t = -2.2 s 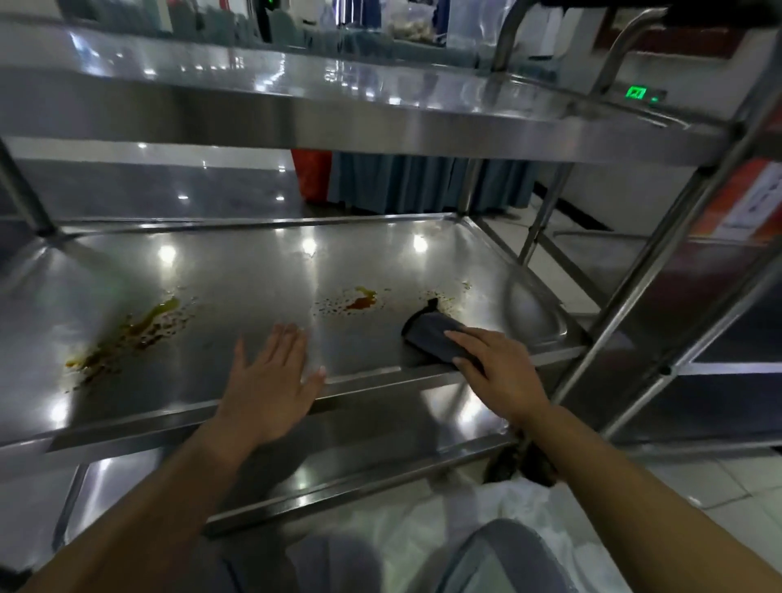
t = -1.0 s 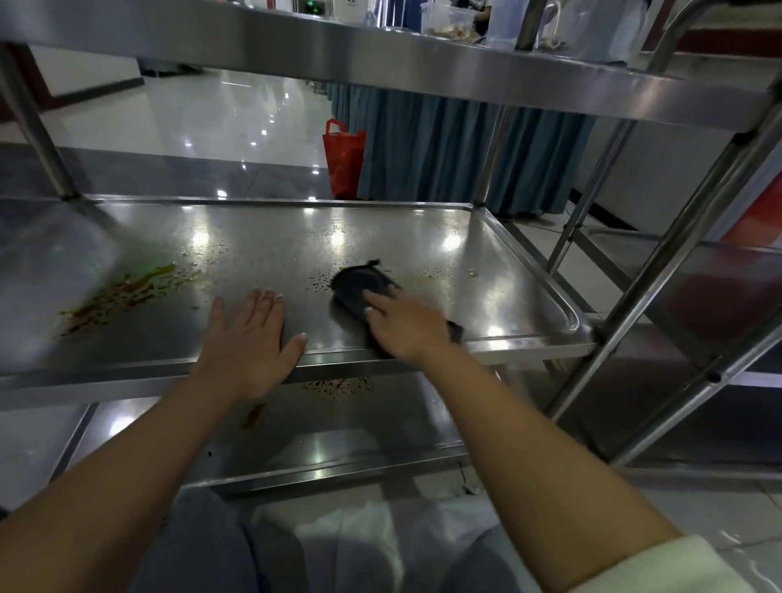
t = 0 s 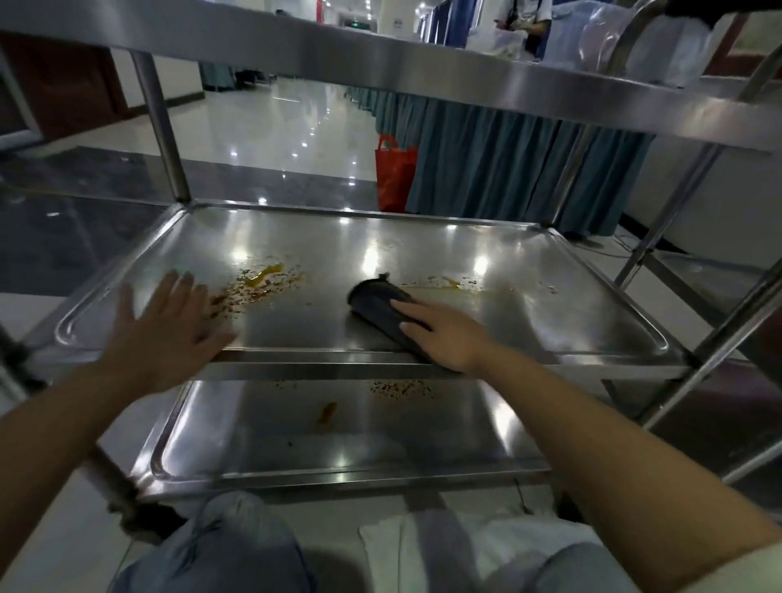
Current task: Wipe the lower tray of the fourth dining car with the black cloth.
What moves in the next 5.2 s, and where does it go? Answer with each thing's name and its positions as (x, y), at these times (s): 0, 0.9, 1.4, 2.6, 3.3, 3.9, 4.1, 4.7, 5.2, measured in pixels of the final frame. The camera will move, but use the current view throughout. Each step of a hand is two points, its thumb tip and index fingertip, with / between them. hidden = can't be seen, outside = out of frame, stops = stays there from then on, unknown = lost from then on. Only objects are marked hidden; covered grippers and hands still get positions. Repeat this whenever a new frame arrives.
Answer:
black cloth: (389, 312) (217, 328) (203, 305) (322, 298) (452, 299) (478, 296) (466, 291) (537, 293) (478, 294)
left hand: (234, 329)/(202, 281) (153, 341)/(106, 307) (156, 341)/(100, 298) (287, 328)/(239, 310) (434, 320)/(396, 312) (440, 323)/(401, 305) (441, 323)/(403, 312) (440, 319)/(403, 306) (437, 330)/(403, 305)
right hand: (402, 319)/(392, 299) (246, 326)/(225, 308) (220, 305)/(204, 288) (339, 308)/(326, 287) (466, 311)/(456, 288) (488, 313)/(476, 290) (483, 307)/(471, 285) (542, 311)/(539, 287) (487, 322)/(481, 293)

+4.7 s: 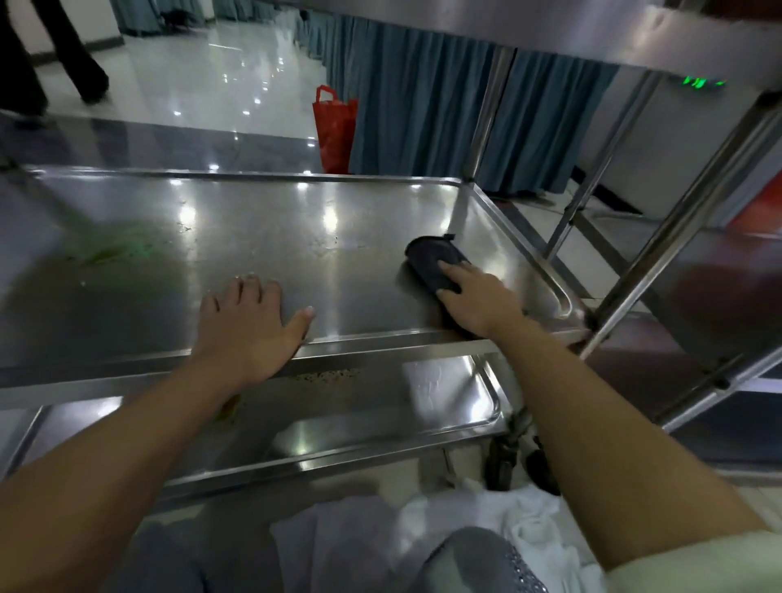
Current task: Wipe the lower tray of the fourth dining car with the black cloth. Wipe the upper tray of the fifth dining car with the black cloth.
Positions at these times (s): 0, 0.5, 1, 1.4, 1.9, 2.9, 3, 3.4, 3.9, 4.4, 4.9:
black cloth: (436, 267) (364, 272) (264, 330) hidden hidden hidden hidden outside outside outside outside
left hand: (307, 306)/(274, 291) (304, 320)/(273, 290) (37, 386)/(78, 328) unknown
right hand: (440, 287)/(441, 258) (373, 305)/(369, 270) (281, 338)/(249, 294) unknown

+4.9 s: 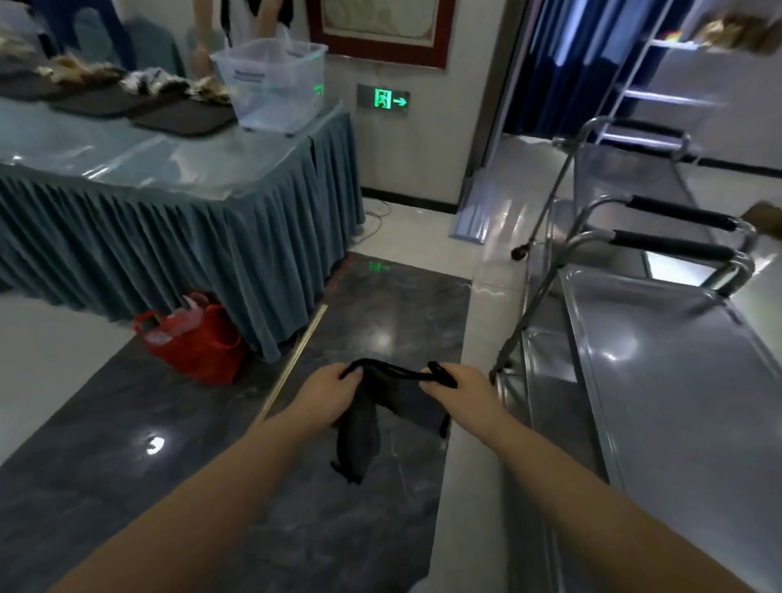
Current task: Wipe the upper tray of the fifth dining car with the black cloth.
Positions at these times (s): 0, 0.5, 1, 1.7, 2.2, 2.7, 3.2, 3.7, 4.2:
black cloth: (381, 397) (469, 291) (511, 286) (509, 341) (537, 431) (532, 425) (561, 448) (574, 474) (574, 499)
left hand: (360, 366)/(357, 387) (454, 274)/(454, 279) (491, 276)/(506, 265) (509, 329)/(518, 327) (547, 414)/(540, 410) (560, 412)/(549, 406) (553, 412)/(560, 408) (552, 411)/(567, 406) (572, 462)/(575, 462)
right hand: (423, 383)/(425, 388) (456, 300)/(464, 284) (524, 275)/(515, 264) (527, 353)/(529, 342) (562, 451)/(570, 441) (543, 426)/(562, 423) (564, 442)/(586, 448) (567, 446)/(602, 462) (562, 470)/(595, 485)

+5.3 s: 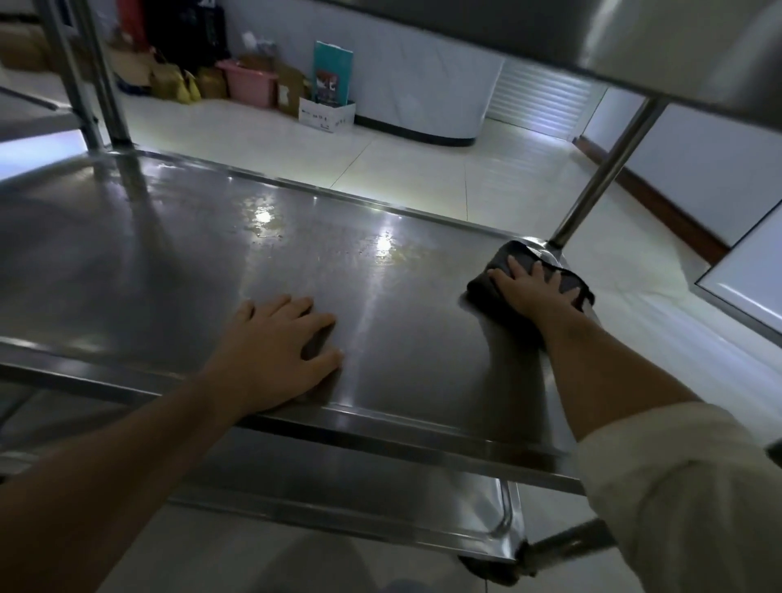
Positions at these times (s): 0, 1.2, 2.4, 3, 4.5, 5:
black cloth: (525, 286) (322, 262) (301, 242) (197, 249) (111, 187) (220, 243)
left hand: (339, 351)/(334, 313) (164, 300)/(167, 271) (91, 269)/(66, 233) (100, 266)/(40, 229) (20, 255)/(9, 228) (57, 222)/(57, 235)
right hand: (488, 273)/(508, 259) (274, 249)/(308, 229) (253, 233)/(294, 213) (145, 251)/(189, 220) (55, 181)/(90, 163) (180, 249)/(221, 227)

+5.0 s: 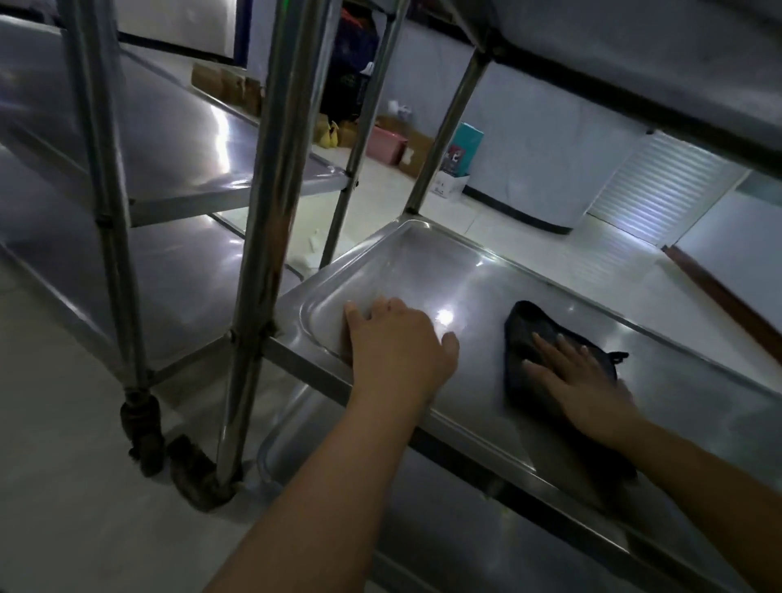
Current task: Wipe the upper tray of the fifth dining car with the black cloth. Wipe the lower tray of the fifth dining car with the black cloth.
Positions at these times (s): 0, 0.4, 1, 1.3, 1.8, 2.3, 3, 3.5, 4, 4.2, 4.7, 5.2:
black cloth: (556, 367) (594, 423) outside outside outside outside outside outside outside outside outside outside
left hand: (453, 327)/(412, 325) (478, 356)/(432, 348) (592, 434)/(504, 370) (570, 418)/(509, 401) (669, 554)/(590, 518) outside outside/(573, 579) outside outside/(521, 587) outside/(521, 587) outside/(517, 585) outside/(450, 572)
right hand: (532, 371)/(530, 338) (566, 412)/(556, 360) (770, 540)/(731, 462) outside/(773, 539) outside outside outside outside outside/(565, 564) outside/(557, 562) outside outside

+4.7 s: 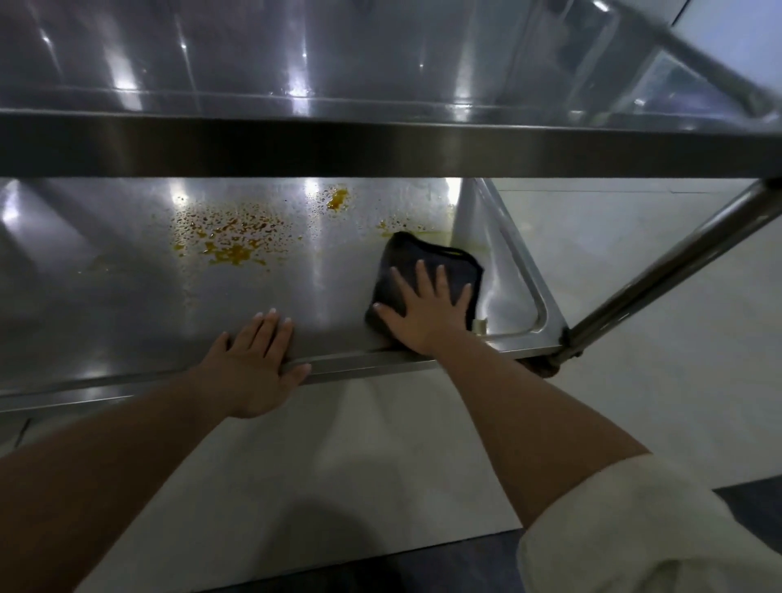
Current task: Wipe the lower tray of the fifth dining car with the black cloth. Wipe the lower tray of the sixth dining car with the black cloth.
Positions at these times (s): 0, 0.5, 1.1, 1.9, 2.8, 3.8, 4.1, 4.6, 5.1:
black cloth: (425, 287) (402, 300) (208, 311) (76, 312) (77, 306) (300, 300) (411, 303) (422, 342) hidden
left hand: (307, 360)/(286, 317) (124, 405)/(164, 348) (10, 388)/(22, 335) outside outside (60, 378)/(46, 338) (227, 355)/(213, 313) (313, 388)/(293, 328) unknown
right hand: (376, 303)/(395, 267) (355, 310)/(373, 278) (170, 349)/(183, 303) (26, 347)/(32, 303) (34, 337)/(31, 298) (270, 324)/(272, 288) (373, 329)/(393, 287) (409, 359)/(410, 335) unknown

